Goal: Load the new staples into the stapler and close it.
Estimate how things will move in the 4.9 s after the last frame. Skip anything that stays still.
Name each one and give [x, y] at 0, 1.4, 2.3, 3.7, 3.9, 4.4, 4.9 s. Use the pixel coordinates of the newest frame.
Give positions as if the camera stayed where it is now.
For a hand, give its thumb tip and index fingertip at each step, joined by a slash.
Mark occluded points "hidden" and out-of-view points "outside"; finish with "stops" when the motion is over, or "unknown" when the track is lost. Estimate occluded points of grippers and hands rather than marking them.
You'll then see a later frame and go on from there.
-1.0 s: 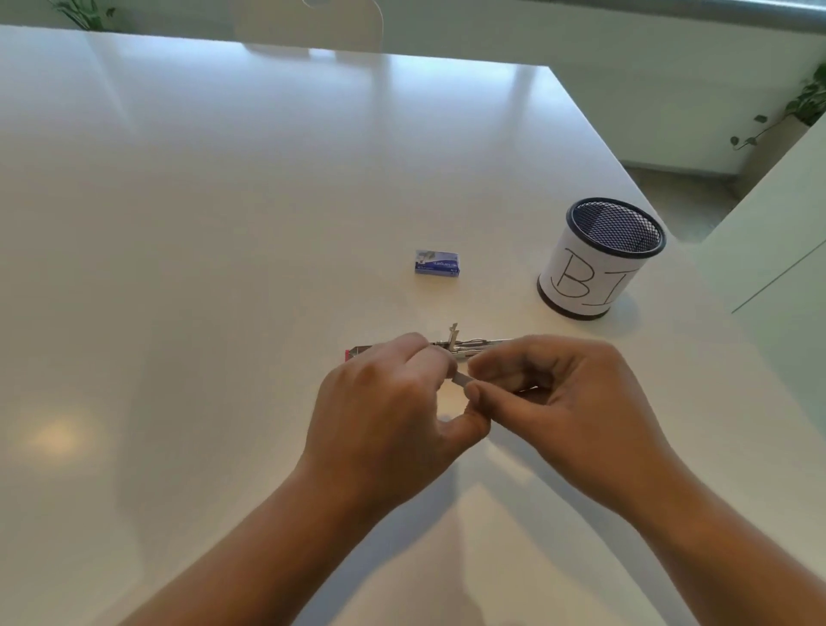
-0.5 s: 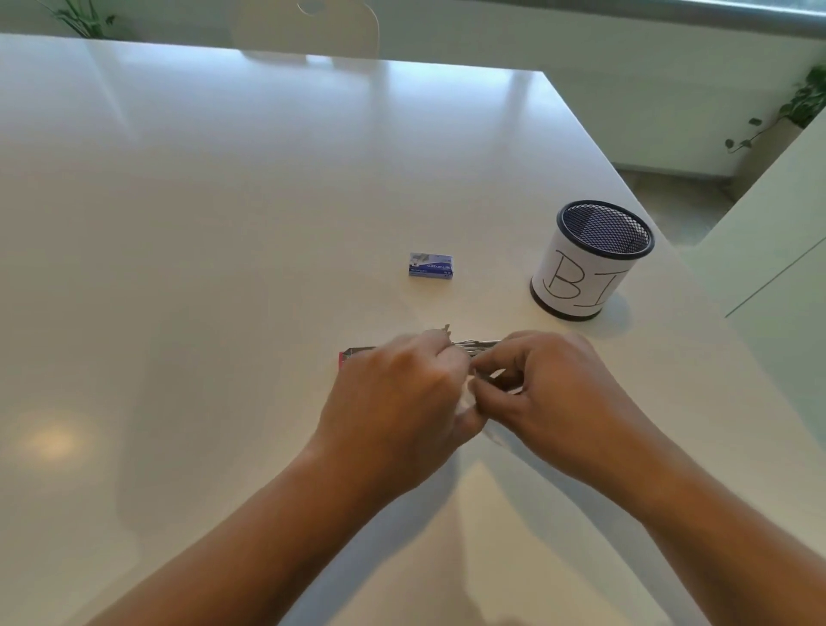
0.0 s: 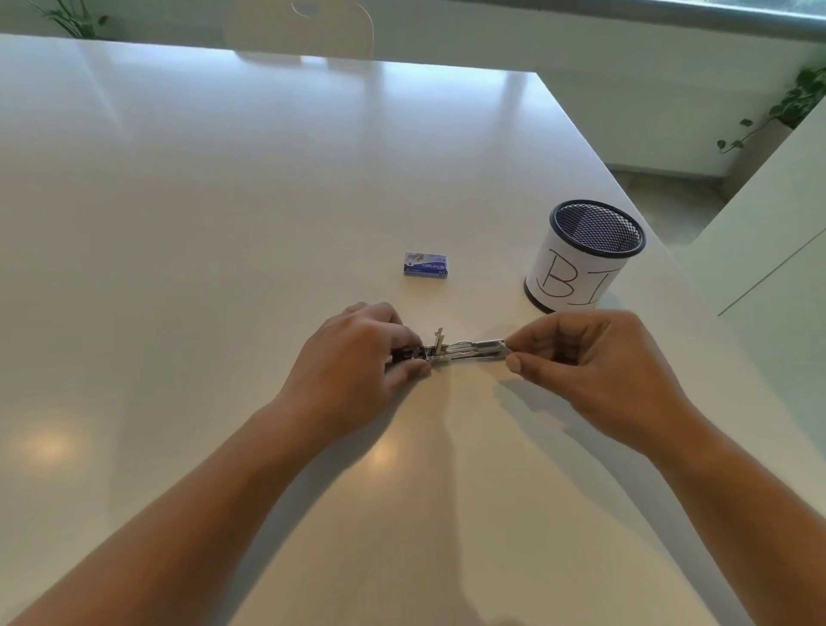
small metal stapler with red tips: [441, 352] [442, 426] [444, 426] [442, 423] [440, 424] [449, 422] [469, 423]
strip of silver staples: [488, 346] [490, 422] [500, 424] [506, 419] [506, 417] [506, 417] hidden
left hand: [436, 362]/[428, 349] [442, 435]/[440, 422] [440, 437]/[439, 423] [439, 436]/[433, 423] [437, 436]/[433, 422] [439, 429]/[450, 413] [430, 422]/[469, 415]
right hand: [504, 362]/[507, 351] [483, 436]/[476, 425] [490, 445]/[474, 433] [509, 433]/[495, 419] [508, 434]/[494, 405] [505, 429]/[494, 410] [507, 427]/[495, 410]

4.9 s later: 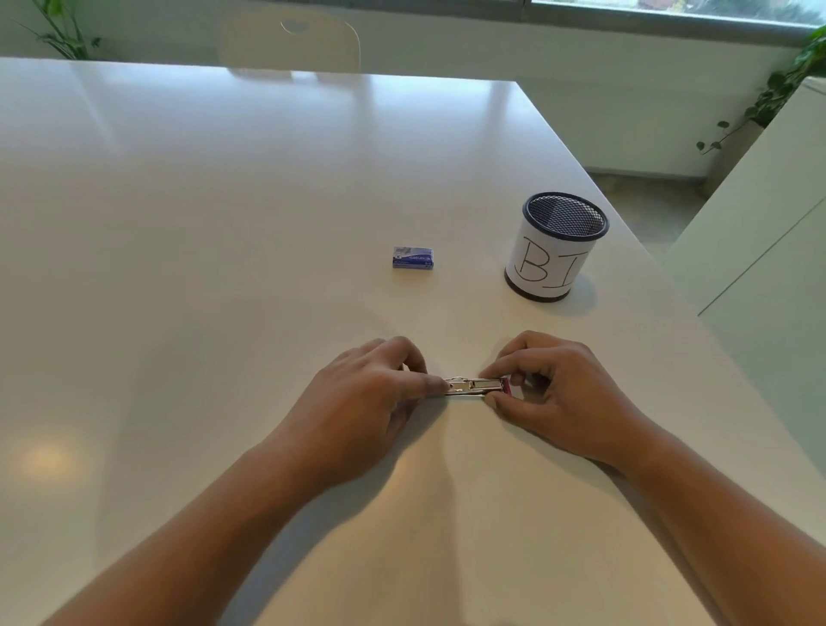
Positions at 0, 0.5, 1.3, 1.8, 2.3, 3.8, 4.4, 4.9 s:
small metal stapler with red tips: [450, 386] [416, 390] [436, 395] [455, 394] [460, 397] [452, 374] [432, 306] [434, 300]
left hand: [417, 391]/[453, 385] [365, 401]/[371, 381] [396, 406]/[384, 367] [439, 406]/[410, 374] [441, 443]/[429, 345] [417, 397]/[410, 337] [398, 315]/[395, 283] [401, 305]/[398, 277]
right hand: [488, 397]/[477, 381] [482, 401]/[476, 369] [489, 373]/[489, 346] [434, 426]/[435, 347] [453, 427]/[451, 370] [482, 392]/[476, 342] [463, 316]/[456, 294] [465, 306]/[452, 291]

